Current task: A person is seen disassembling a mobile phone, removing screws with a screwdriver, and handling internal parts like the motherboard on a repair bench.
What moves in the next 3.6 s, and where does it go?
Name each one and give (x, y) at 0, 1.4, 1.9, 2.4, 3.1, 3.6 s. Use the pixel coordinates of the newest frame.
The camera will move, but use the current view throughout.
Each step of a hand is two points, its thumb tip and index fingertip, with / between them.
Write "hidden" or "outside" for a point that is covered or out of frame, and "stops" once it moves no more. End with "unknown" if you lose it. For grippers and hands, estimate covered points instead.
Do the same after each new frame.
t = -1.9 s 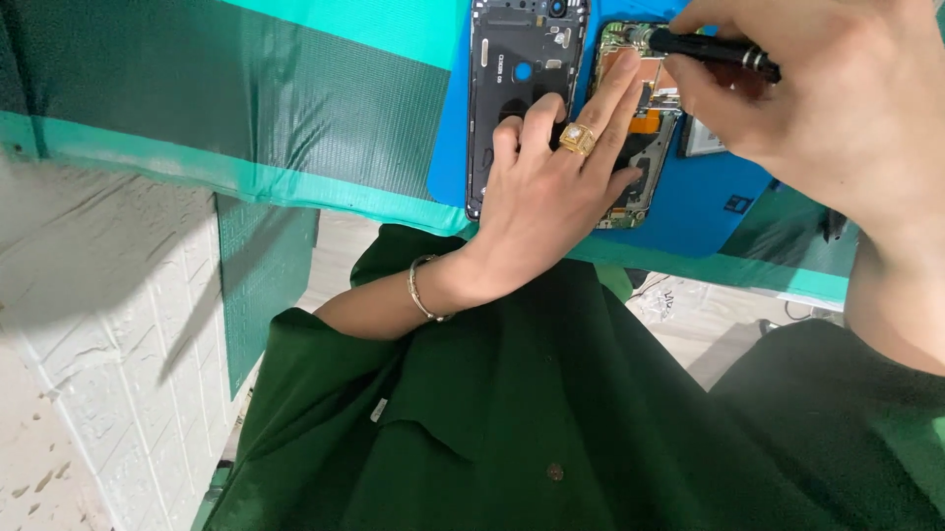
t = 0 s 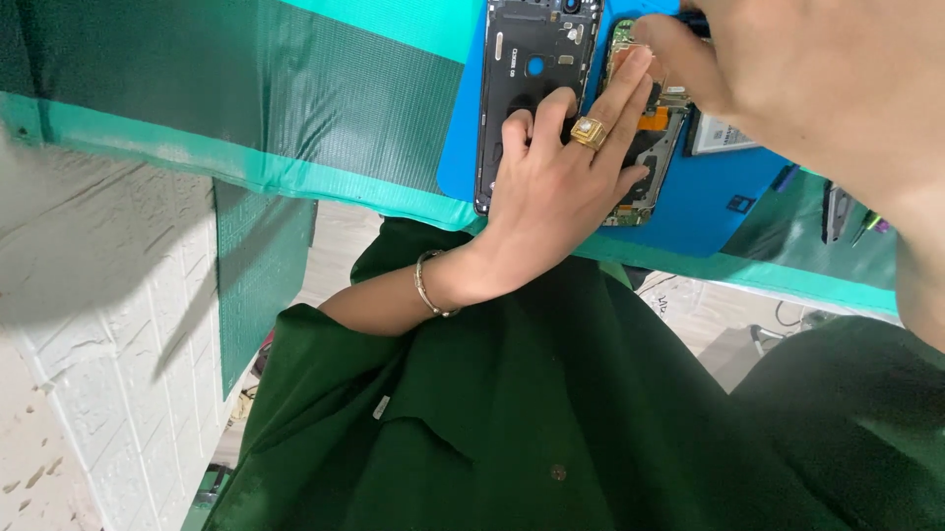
black precision screwdriver: (695, 22) (683, 20) hidden hidden (863, 118) (858, 132)
left hand: (639, 154)/(642, 76) (641, 150)/(645, 70) (638, 148)/(643, 71) (646, 147)/(650, 64) (683, 16)/(670, 27) (667, 26)/(655, 22)
right hand: (697, 7)/outside (668, 56)/(673, 2) unknown

